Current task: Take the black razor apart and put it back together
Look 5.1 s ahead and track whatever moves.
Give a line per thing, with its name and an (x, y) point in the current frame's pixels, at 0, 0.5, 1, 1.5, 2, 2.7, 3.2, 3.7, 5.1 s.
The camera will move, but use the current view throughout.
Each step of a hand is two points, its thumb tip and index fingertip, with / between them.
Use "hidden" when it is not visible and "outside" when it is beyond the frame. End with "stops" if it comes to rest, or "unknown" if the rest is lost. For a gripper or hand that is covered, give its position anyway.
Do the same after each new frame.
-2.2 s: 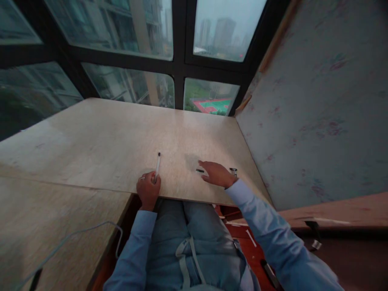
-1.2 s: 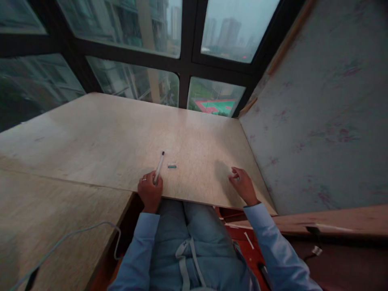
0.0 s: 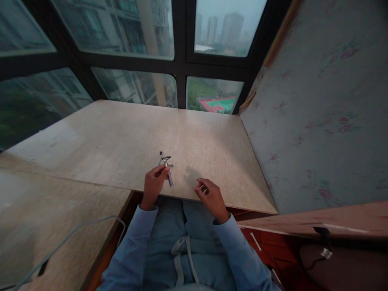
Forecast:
black and silver razor handle: (169, 171) (144, 163) (144, 167) (144, 167) (144, 167) (151, 166) (194, 174) (198, 173) (198, 174)
black razor head: (166, 158) (147, 159) (148, 157) (148, 157) (148, 157) (155, 152) (199, 162) (204, 168) (207, 169)
left hand: (168, 167)/(168, 166) (145, 163)/(145, 164) (180, 172)/(183, 171) (192, 179)/(195, 179) (170, 171)/(172, 170) (153, 163)/(151, 160) (196, 171)/(195, 165) (200, 175)/(199, 168) (198, 176)/(202, 171)
right hand: (196, 187)/(196, 181) (215, 184)/(213, 182) (219, 180)/(217, 180) (233, 178)/(231, 177) (233, 179)/(231, 178) (232, 179)/(231, 178) (231, 177)/(229, 177) (203, 171)/(204, 166) (207, 172)/(207, 168)

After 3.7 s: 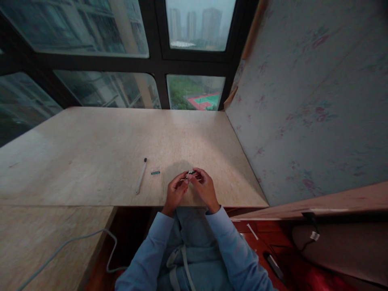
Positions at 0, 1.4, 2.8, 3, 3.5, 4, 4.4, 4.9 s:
black and silver razor handle: (185, 179) (185, 181) (188, 181) (191, 183) (223, 170) (230, 166) (232, 175) (232, 175)
black razor head: (191, 172) (194, 173) (206, 178) (220, 180) (243, 185) (239, 186) (238, 185) (212, 180)
left hand: (188, 180)/(187, 172) (186, 182)/(189, 176) (187, 184)/(191, 177) (194, 183)/(196, 176) (220, 177)/(228, 167) (231, 170)/(232, 164) (228, 167)/(227, 163) (191, 174)/(192, 170)
right hand: (190, 176)/(192, 169) (194, 176)/(194, 171) (210, 180)/(204, 175) (225, 184)/(216, 176) (239, 188)/(239, 181) (236, 191)/(236, 182) (236, 188)/(235, 182) (209, 184)/(210, 178)

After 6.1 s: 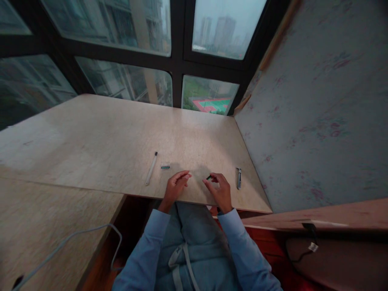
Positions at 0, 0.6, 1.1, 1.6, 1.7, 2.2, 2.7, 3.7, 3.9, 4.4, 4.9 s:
white toothbrush with dark bristles: (152, 168) (152, 168) (152, 168) (152, 168) (152, 164) (146, 171) (188, 173) (213, 173) (214, 173) (216, 175) (215, 181)
black razor head: (209, 177) (201, 181) (193, 177) (191, 178) (191, 179) (192, 180) (194, 179) (200, 178) (202, 178) (207, 179) (201, 174)
left hand: (189, 177)/(190, 172) (202, 184)/(204, 180) (195, 178)/(195, 176) (197, 176)/(195, 174) (196, 177)/(195, 174) (197, 178)/(196, 176) (195, 180)/(196, 178) (202, 179)/(202, 176) (204, 181)/(204, 177) (203, 176)/(208, 175) (197, 171)/(205, 173)
right hand: (205, 180)/(209, 175) (200, 184)/(203, 180) (197, 178)/(197, 173) (145, 174)/(150, 170) (148, 174)/(151, 171) (148, 180)/(148, 178) (191, 180)/(186, 175) (206, 179)/(206, 179) (207, 178)/(206, 178) (211, 179)/(209, 178) (218, 184)/(210, 180)

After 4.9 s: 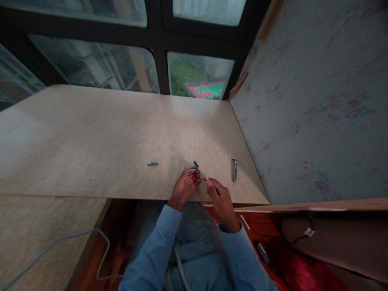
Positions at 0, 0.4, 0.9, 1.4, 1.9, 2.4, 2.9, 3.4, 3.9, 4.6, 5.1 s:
white toothbrush with dark bristles: (206, 179) (201, 182) (205, 182) (203, 182) (200, 184) (203, 182) (205, 183) (202, 182) stops
right hand: (209, 181)/(201, 177) (203, 188)/(197, 186) (205, 187)/(200, 185) (204, 186)/(199, 185) (200, 187)/(195, 186) (203, 187)/(198, 186) (206, 186)/(202, 187) (203, 188)/(199, 187) stops

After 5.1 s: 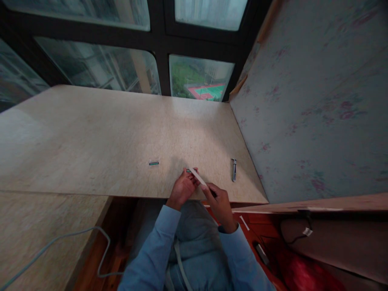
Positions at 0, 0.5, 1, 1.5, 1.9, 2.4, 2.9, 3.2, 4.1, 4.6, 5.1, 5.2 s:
white toothbrush with dark bristles: (202, 181) (203, 182) (203, 182) (205, 182) (207, 181) (201, 183) (200, 184) (198, 179) (205, 181) (210, 183) (205, 185) (205, 185)

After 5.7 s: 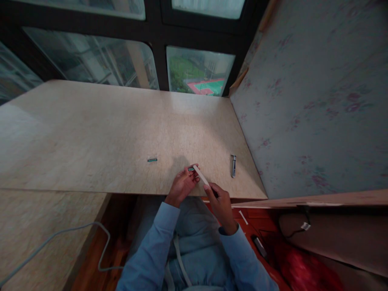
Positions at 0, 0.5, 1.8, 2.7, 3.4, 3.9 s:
white toothbrush with dark bristles: (205, 181) (204, 181) (211, 169) (210, 164) (202, 165) (212, 169)
black razor head: (192, 168) (191, 169) (201, 173) (202, 170) (197, 172) (195, 165)
left hand: (190, 167)/(194, 167) (189, 166)/(195, 166) (204, 178)/(199, 169) (200, 174)/(197, 165) (193, 169)/(201, 175) (191, 162)/(200, 166)
right hand: (206, 186)/(202, 187) (205, 187)/(200, 187) (208, 174)/(210, 184) (206, 171)/(204, 174) (201, 171)/(201, 179) (212, 173)/(206, 174)

